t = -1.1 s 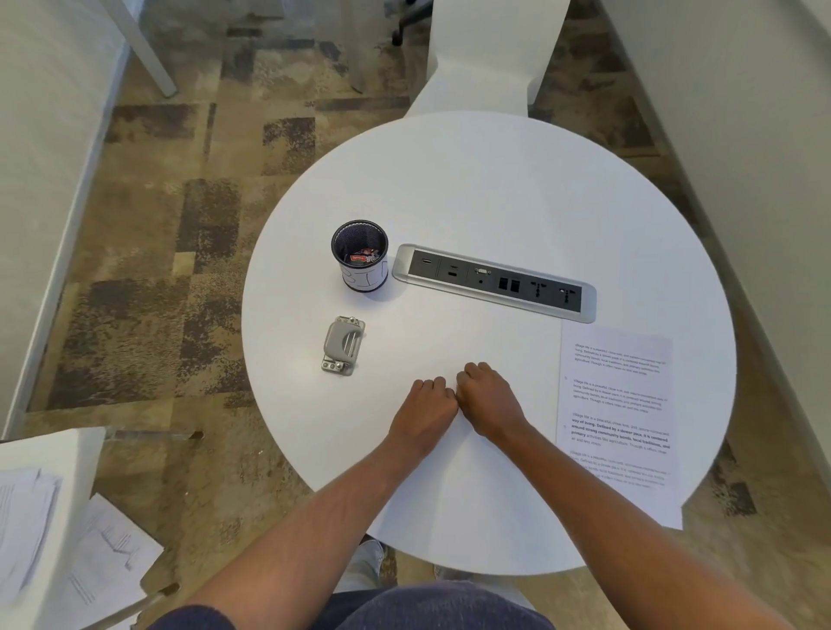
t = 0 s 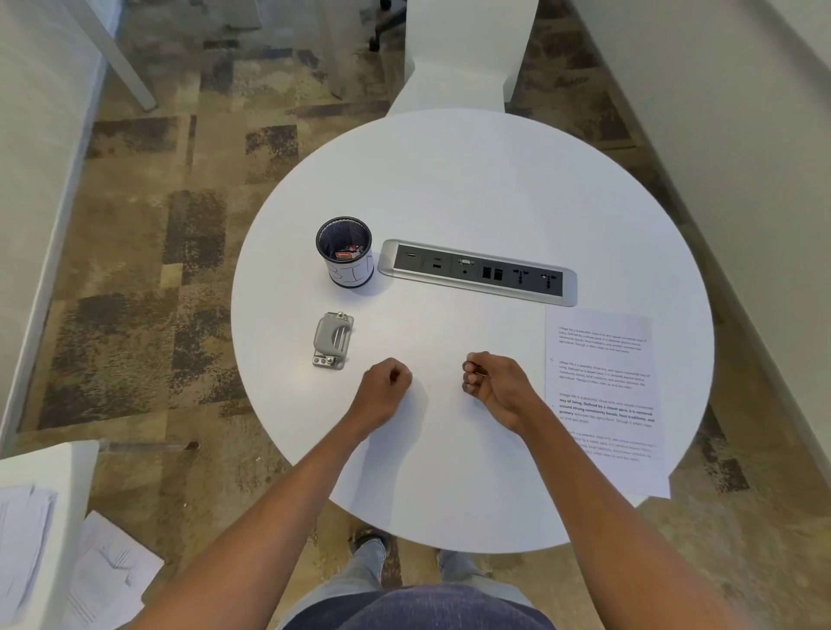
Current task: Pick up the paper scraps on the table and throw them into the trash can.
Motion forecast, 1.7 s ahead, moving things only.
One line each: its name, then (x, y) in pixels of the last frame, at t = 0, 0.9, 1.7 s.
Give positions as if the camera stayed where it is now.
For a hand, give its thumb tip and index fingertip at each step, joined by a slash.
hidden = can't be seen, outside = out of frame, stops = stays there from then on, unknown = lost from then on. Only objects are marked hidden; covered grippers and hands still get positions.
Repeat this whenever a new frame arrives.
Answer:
small paper scraps: (475, 370) (493, 372) (393, 245)
left hand: (405, 376)/(408, 384) (416, 383)/(425, 383) (319, 232)/(329, 231)
right hand: (467, 359)/(470, 365) (482, 358)/(483, 362) (382, 233)/(382, 235)

